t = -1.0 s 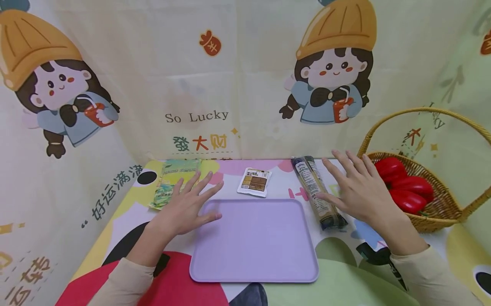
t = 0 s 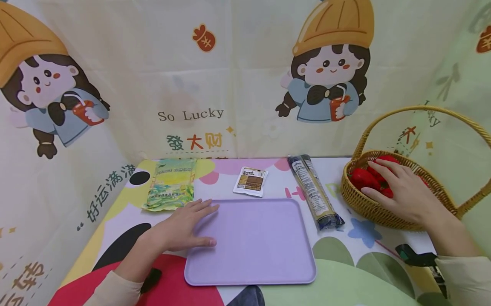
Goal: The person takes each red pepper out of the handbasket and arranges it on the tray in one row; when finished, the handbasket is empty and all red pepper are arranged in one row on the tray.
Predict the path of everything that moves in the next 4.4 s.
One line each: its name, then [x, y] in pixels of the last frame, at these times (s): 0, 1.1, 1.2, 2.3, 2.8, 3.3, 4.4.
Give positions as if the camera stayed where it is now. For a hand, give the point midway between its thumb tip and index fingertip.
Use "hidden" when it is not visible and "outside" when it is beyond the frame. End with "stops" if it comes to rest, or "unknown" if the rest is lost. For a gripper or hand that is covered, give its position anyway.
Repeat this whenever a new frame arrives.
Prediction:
red bell pepper: [400, 199] [400, 199] [400, 199] [395, 197] [396, 199] [395, 198] [396, 185]
left hand: [215, 228] [206, 238] [206, 240] [202, 245] stops
right hand: [369, 179] [394, 190] [396, 192] [399, 198] [398, 201] [398, 201] [401, 183]

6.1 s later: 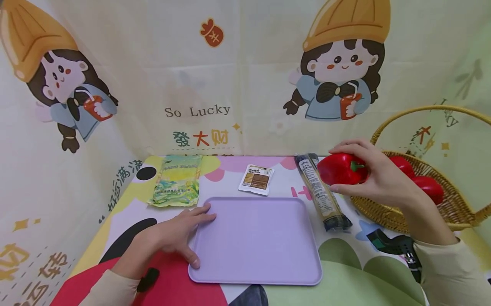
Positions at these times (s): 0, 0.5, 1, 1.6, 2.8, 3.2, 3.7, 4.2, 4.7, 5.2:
red bell pepper: [342, 170] [317, 174] [295, 181] [271, 186] [243, 195] [235, 198] [228, 200] [224, 199] stops
left hand: [207, 242] [206, 241] [198, 248] stops
right hand: [334, 172] [313, 177] [290, 182] [267, 187] [237, 198] [230, 201] [224, 203] [219, 201] [220, 200] [237, 195]

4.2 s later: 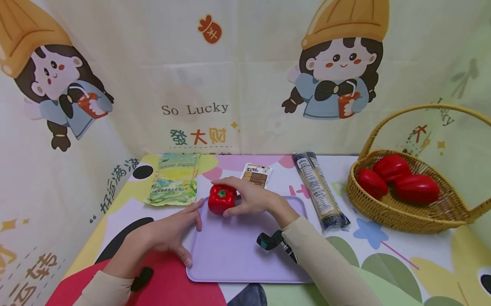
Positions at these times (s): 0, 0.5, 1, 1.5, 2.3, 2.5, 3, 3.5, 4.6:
right hand: [217, 200] [218, 199] [235, 193] [254, 188] [293, 186] [300, 185] [325, 185] [345, 180] [368, 172]

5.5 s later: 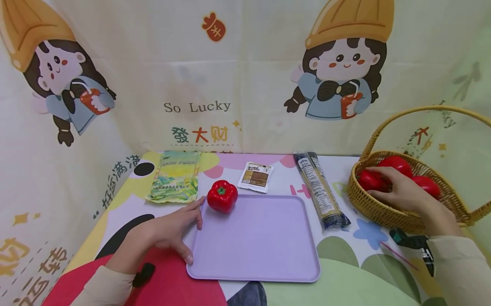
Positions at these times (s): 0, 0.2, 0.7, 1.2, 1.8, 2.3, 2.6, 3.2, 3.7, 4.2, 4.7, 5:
red bell pepper: [373, 180] [374, 181] [374, 183] [375, 178] [373, 172] [366, 170] [353, 171] [334, 174] [314, 180] [299, 182] [288, 185] [282, 185]
right hand: [370, 183] [370, 183] [371, 185] [377, 179] [377, 173] [368, 172] [357, 174] [339, 177] [318, 184] [302, 187] [291, 190] [283, 189]

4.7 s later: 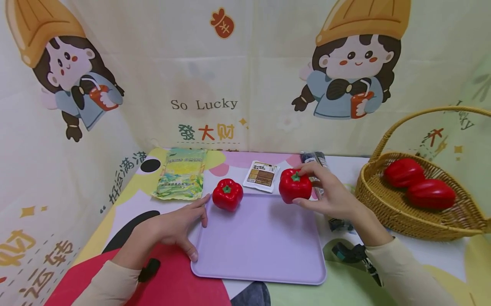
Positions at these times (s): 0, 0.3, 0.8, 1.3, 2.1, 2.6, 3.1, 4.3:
red bell pepper: [295, 185] [288, 185] [278, 184] [272, 187] [259, 194] [257, 195] [255, 197] [252, 197]
right hand: [297, 190] [290, 190] [278, 188] [273, 190] [261, 198] [258, 200] [255, 201] [253, 197]

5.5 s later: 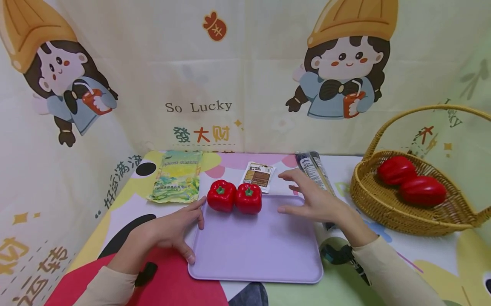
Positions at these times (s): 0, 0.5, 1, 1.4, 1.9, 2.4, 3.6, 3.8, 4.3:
right hand: [280, 195] [293, 192] [307, 189] [332, 183] [355, 184] [370, 183] [409, 177] [414, 177] [417, 179]

